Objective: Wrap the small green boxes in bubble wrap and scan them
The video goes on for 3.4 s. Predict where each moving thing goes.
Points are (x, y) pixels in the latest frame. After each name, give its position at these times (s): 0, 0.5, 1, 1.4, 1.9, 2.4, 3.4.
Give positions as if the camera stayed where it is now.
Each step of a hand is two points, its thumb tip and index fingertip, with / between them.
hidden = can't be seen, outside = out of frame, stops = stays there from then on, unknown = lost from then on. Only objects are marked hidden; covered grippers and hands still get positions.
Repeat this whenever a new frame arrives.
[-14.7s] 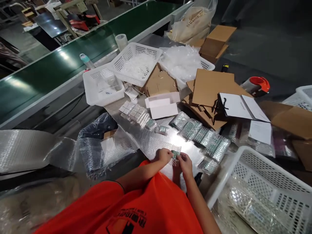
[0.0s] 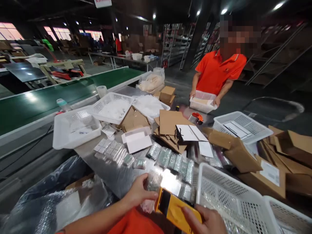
small green box: (153, 184) (154, 180) (154, 183) (154, 188) (153, 178) (152, 169) (157, 175)
strip of bubble wrap: (153, 185) (154, 181) (154, 184) (154, 189) (153, 180) (151, 172) (157, 177)
yellow and black tape dispenser: (176, 211) (178, 207) (180, 204) (190, 207) (193, 214) (194, 221) (214, 186)
left hand: (160, 196)/(155, 182) (159, 197)/(156, 176) (160, 200)/(159, 177) (158, 204)/(160, 181) (156, 190)/(158, 176) (155, 181)/(156, 168) (155, 172)/(158, 166)

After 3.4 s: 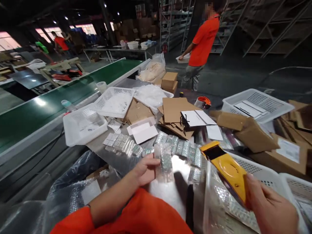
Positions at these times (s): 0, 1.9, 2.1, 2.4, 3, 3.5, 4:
small green box: (166, 163) hidden (166, 173) (167, 173) (171, 168) (178, 173) (184, 175)
strip of bubble wrap: (165, 164) hidden (166, 173) (167, 173) (171, 168) (178, 173) (184, 175)
small bubble-wrapped green packet: (137, 150) (135, 150) (137, 150) (140, 152) (146, 153) (163, 166) hidden
small bubble-wrapped green packet: (147, 153) (147, 153) (147, 153) (149, 152) (157, 159) (169, 168) (173, 171)
left hand: (163, 160)/(166, 154) (145, 159)/(145, 150) (139, 152)/(142, 144) (143, 150)/(148, 143) (148, 158)/(146, 150) (164, 172)/(165, 162) (169, 180)/(174, 164)

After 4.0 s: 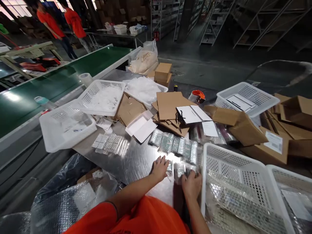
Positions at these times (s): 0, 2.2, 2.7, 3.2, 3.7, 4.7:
small green box: (180, 170) (173, 168) (173, 168) (173, 168) (173, 168) (180, 169)
strip of bubble wrap: (180, 170) (173, 168) (173, 168) (173, 168) (173, 168) (180, 169)
small bubble-wrapped green packet: (169, 168) (165, 163) (165, 163) (165, 163) (165, 163) (173, 167)
small bubble-wrapped green packet: (194, 170) hidden (185, 173) (185, 173) (185, 173) (189, 171)
bunch of bubble-wrapped white boxes: (111, 144) (119, 147) (140, 157) stops
left hand: (166, 177)/(169, 161) (111, 146)/(114, 146) (134, 155)/(137, 154) (127, 150)/(124, 147) (151, 165)/(148, 155) unknown

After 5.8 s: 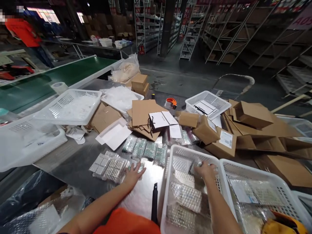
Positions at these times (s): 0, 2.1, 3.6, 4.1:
bunch of bubble-wrapped white boxes: (109, 167) (109, 167) (204, 165) (197, 163)
left hand: (134, 177)/(145, 169) (161, 154)/(163, 153) (193, 160)/(189, 155) (192, 159)/(185, 157)

